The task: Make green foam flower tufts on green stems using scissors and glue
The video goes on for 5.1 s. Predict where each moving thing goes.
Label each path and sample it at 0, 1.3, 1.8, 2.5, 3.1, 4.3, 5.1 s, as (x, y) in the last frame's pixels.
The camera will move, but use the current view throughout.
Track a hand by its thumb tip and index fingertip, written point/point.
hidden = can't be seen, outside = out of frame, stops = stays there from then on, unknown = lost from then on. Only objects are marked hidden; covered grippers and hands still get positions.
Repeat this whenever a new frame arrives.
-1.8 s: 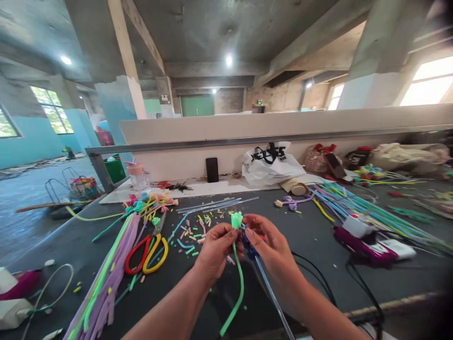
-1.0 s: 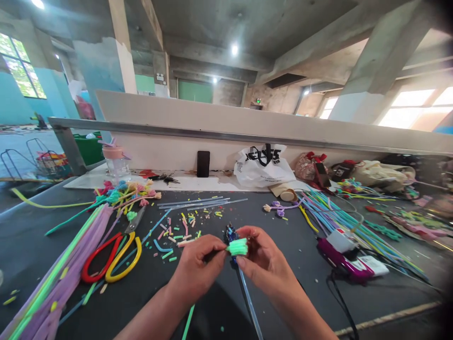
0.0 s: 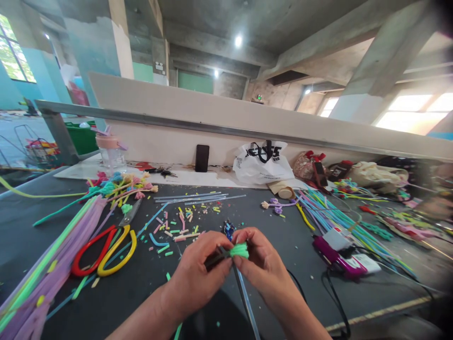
green fuzzy flower tuft on a green stem: (237, 251) (233, 249) (233, 253) (228, 249) (220, 231) (217, 232) (239, 227)
left hand: (227, 259)/(233, 254) (232, 248)/(227, 248) (230, 250)/(226, 250) (227, 254)/(227, 250) (219, 236)/(222, 230) (224, 239)/(207, 214) (231, 269)/(213, 234)
right hand: (234, 255)/(240, 247) (232, 256)/(235, 250) (236, 259)/(236, 254) (233, 251)/(233, 241) (231, 238)/(227, 234) unknown

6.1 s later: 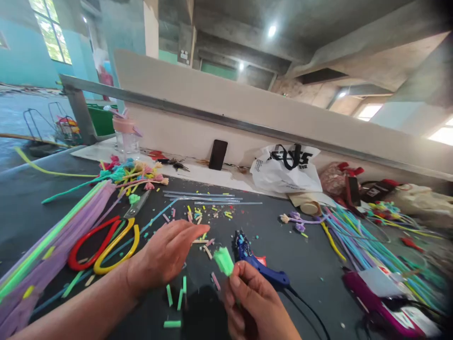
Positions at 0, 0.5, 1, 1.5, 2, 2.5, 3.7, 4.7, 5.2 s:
green fuzzy flower tuft on a green stem: (226, 263) (206, 275) (206, 283) (201, 285) (200, 288) (204, 281) (211, 274) stops
left hand: (189, 244)/(209, 231) (196, 238)/(206, 240) (199, 291)/(210, 273) (196, 293)/(207, 281) (191, 293)/(202, 287) (194, 276)/(214, 251) (212, 293)/(212, 289) (213, 295)/(210, 287) (216, 293)/(213, 289)
right hand: (231, 274)/(236, 285) (214, 286)/(216, 297) (217, 301)/(213, 307) (215, 302)/(209, 310) (211, 304)/(207, 311) (211, 296)/(213, 307) (214, 287)/(214, 311) (208, 289)/(210, 301) (208, 288)/(208, 301)

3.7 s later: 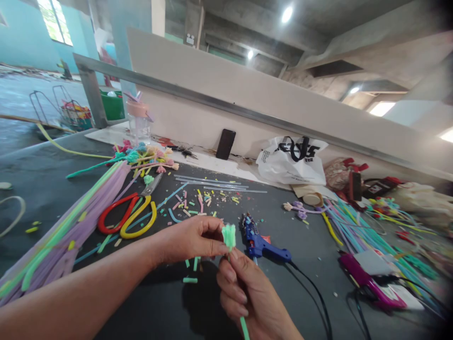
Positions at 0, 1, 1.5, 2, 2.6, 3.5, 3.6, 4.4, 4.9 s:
green fuzzy flower tuft on a green stem: (229, 239) (227, 240) (229, 240) (229, 242) (233, 245) stops
left hand: (231, 253)/(230, 251) (231, 255)/(227, 250) (233, 253)/(229, 252) (233, 251)/(234, 256) (234, 254)/(240, 248) (229, 246)/(226, 240) (229, 247)/(226, 240) (228, 260)/(230, 244) (230, 250)/(228, 244)
right hand: (233, 248)/(232, 267) (226, 251)/(227, 260) (226, 251)/(226, 260) (232, 248)/(225, 252) (242, 247)/(236, 246) (229, 259)/(234, 246) (229, 260)/(234, 246) (238, 250)/(237, 250) (236, 249)/(235, 247)

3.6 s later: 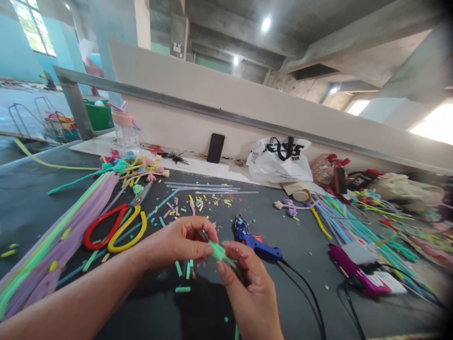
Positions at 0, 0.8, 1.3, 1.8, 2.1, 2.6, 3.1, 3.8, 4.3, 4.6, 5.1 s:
green fuzzy flower tuft on a green stem: (220, 254) (221, 253) (219, 251) (219, 254) (219, 253) (219, 253) (221, 251) (223, 250) (220, 247) (207, 220) (234, 223)
left hand: (217, 251)/(214, 244) (216, 265)/(217, 248) (218, 254)/(216, 248) (219, 257)/(216, 251) (218, 253)/(214, 247) (220, 255)/(215, 249) (220, 260)/(223, 236) (225, 260)/(227, 263) (220, 253)/(225, 256) (208, 226)/(217, 224) (235, 231)/(241, 246)
right hand: (218, 264)/(223, 250) (226, 253)/(226, 253) (224, 253)/(224, 250) (223, 252)/(224, 254) (227, 253)/(222, 249) (216, 257)/(219, 254) (227, 252)/(227, 253) (225, 255)/(226, 263) (222, 264)/(218, 256) (217, 272)/(206, 263) (219, 282)/(222, 281)

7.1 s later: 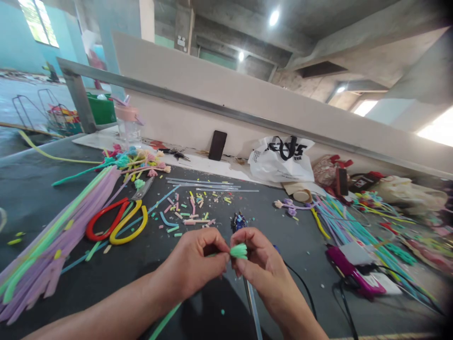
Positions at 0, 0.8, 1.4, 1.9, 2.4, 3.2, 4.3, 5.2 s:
green fuzzy flower tuft on a green stem: (236, 251) (232, 253) (229, 253) (230, 254) (228, 255) (235, 259) (231, 259) (228, 253)
left hand: (229, 258)/(229, 259) (230, 255)/(221, 251) (233, 264)/(232, 253) (229, 258)/(232, 263) (229, 258)/(224, 260) (235, 259)/(224, 258) (228, 248)/(225, 248) (222, 258)/(225, 271)
right hand: (234, 261)/(235, 244) (236, 260)/(234, 253) (233, 252)/(241, 252) (232, 253)/(240, 252) (230, 255)/(235, 251) (234, 263)/(234, 259) (234, 256)/(238, 251) (232, 257)/(232, 249)

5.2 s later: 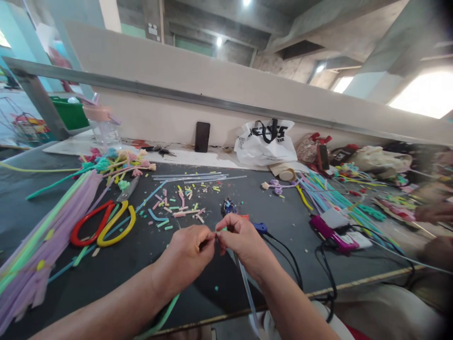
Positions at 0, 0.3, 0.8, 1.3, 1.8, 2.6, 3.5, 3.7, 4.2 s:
green fuzzy flower tuft on a green stem: (216, 235) (218, 224) (210, 212) (218, 221) (216, 222) (215, 221) (180, 188) stops
left hand: (211, 241)/(215, 251) (214, 228)/(212, 235) (210, 219)/(208, 223) (215, 227)/(214, 232) (215, 225)/(213, 234) (213, 226)/(209, 234) (186, 197)/(183, 198) (188, 198)/(184, 197) (188, 197)/(192, 187)
right hand: (219, 238)/(218, 231) (240, 219)/(228, 205) (224, 219)/(222, 211) (215, 229)/(210, 218) (214, 230)/(208, 223) (215, 237)/(207, 226) (192, 250)/(188, 246) stops

